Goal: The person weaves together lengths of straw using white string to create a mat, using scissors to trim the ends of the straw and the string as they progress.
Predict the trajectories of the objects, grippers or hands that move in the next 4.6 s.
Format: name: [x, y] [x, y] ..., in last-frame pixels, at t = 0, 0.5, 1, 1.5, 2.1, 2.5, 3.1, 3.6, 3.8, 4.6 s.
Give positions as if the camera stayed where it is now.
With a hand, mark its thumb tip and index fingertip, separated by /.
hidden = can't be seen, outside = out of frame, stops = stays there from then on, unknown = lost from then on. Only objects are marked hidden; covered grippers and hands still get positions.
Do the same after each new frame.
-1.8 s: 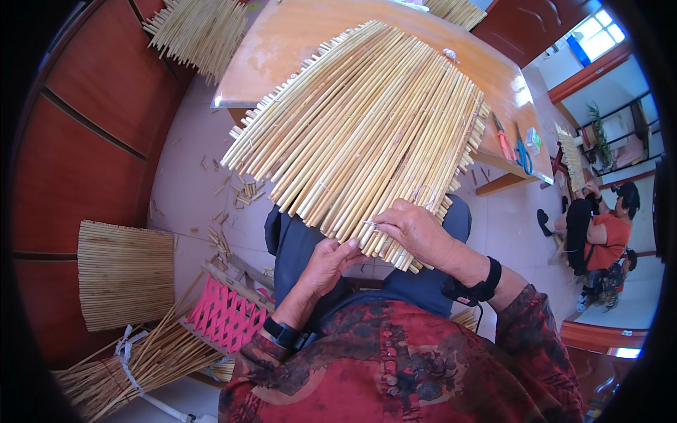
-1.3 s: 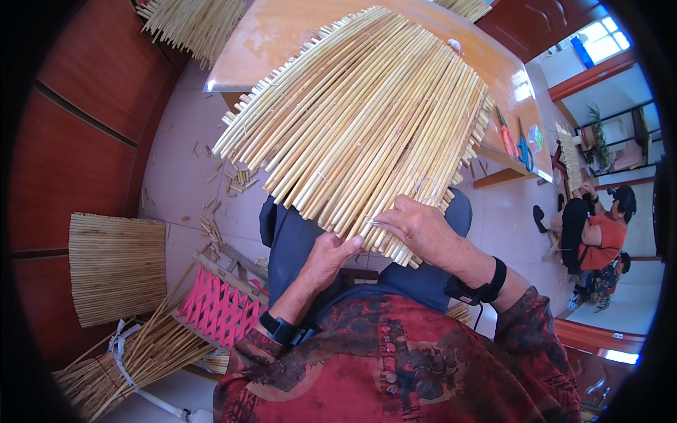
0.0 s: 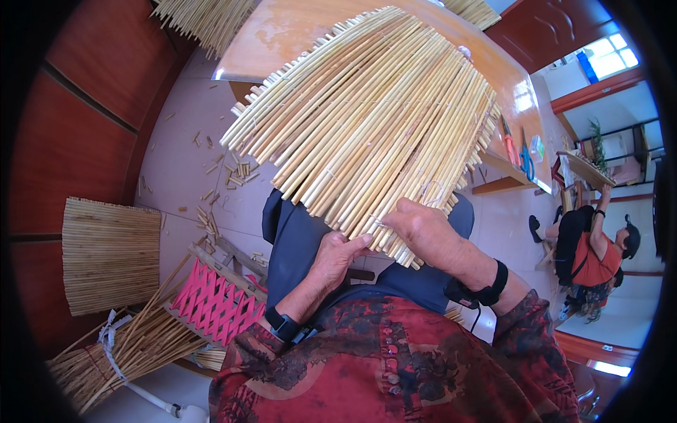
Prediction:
white string: [432, 195] [430, 194] [428, 192] [381, 219] [381, 222] hidden hidden hidden hidden [404, 220]
left hand: [368, 237]/[370, 229] [369, 235]/[372, 232] [374, 233]/[380, 232] [377, 232]/[385, 220] [375, 232]/[385, 223] [376, 233]/[386, 224] [375, 233]/[387, 225] [376, 231]/[385, 221] [374, 231]/[382, 221] [361, 231]/[366, 216]
right hand: [396, 231]/[391, 226] [390, 235]/[390, 228] [393, 231]/[394, 225] [405, 228]/[406, 222] [403, 230]/[402, 224] [401, 230]/[403, 225] [399, 231]/[402, 225] [395, 225]/[395, 219] [393, 227]/[394, 220] [431, 225]/[432, 223]

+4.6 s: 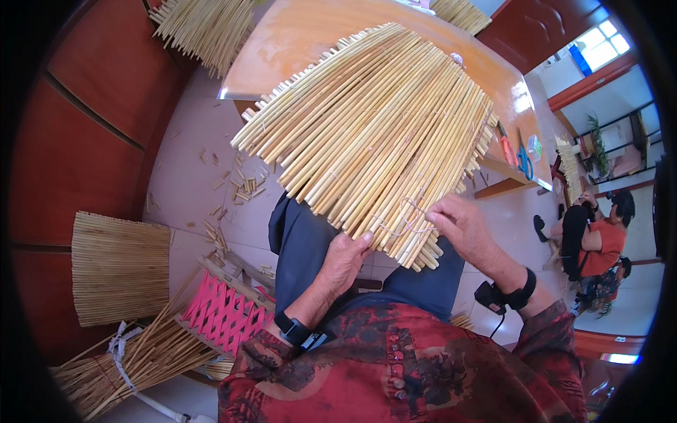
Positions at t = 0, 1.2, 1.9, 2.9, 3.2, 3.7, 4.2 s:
woven straw mat: [376, 140] [560, 61] [555, 42] [533, 28] [560, 40] [589, 80] [588, 78]
left hand: [366, 234]/[371, 221] [564, 200]/[584, 140] [592, 178]/[605, 126] [566, 179]/[565, 121] [583, 208]/[592, 145] [606, 266]/[626, 185] [604, 263]/[623, 200]
right hand: [434, 222]/[435, 221] [585, 184]/[573, 172] [601, 178]/[594, 148] [575, 159]/[560, 150] [587, 188]/[579, 167] [571, 249]/[576, 224] [561, 250]/[574, 223]

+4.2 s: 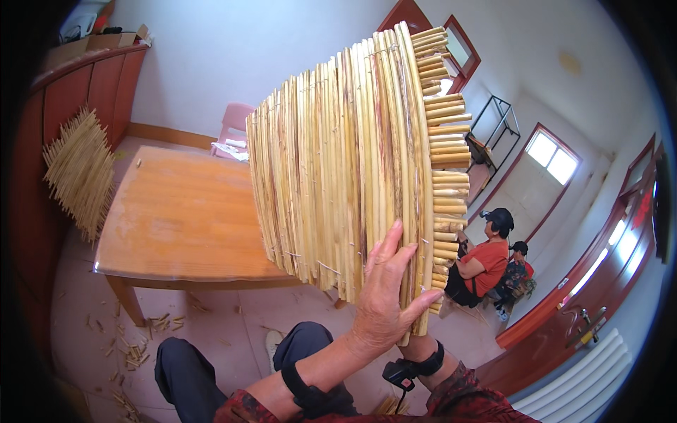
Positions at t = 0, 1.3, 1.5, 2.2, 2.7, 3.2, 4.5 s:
woven straw mat: [354, 174] [245, 175] [160, 244] [188, 306] stops
white string: hidden hidden [229, 315] [232, 374] stops
left hand: [433, 294]/[412, 246] [348, 350]/[259, 285] [266, 367]/[190, 319] [220, 385]/[226, 375] [224, 386]/[224, 376] [228, 387]/[235, 379] [225, 385]/[237, 380]
right hand: [397, 311]/[400, 285] [318, 290]/[303, 285] [243, 315]/[234, 313] [242, 360]/[239, 354] [242, 374]/[240, 370] [249, 375]/[248, 371] [250, 373]/[252, 370]

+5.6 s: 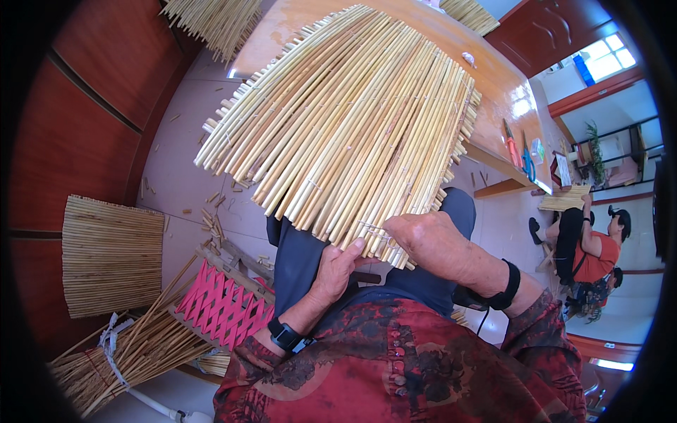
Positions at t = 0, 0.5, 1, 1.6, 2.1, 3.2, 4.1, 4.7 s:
woven straw mat: [349, 127] [347, 123] [340, 122] [337, 126] [335, 126] [335, 126] [336, 125] [342, 118]
left hand: [357, 238]/[368, 231] [364, 240]/[374, 239] [367, 240]/[377, 252] [371, 241]/[380, 252] [369, 238]/[377, 253] [370, 238]/[378, 248] stops
right hand: [398, 238]/[401, 234] [384, 247]/[385, 240] [384, 247]/[386, 241] [393, 240]/[396, 237] [390, 240]/[391, 234] [388, 240]/[390, 232] [379, 239]/[382, 229] [367, 248]/[376, 231]

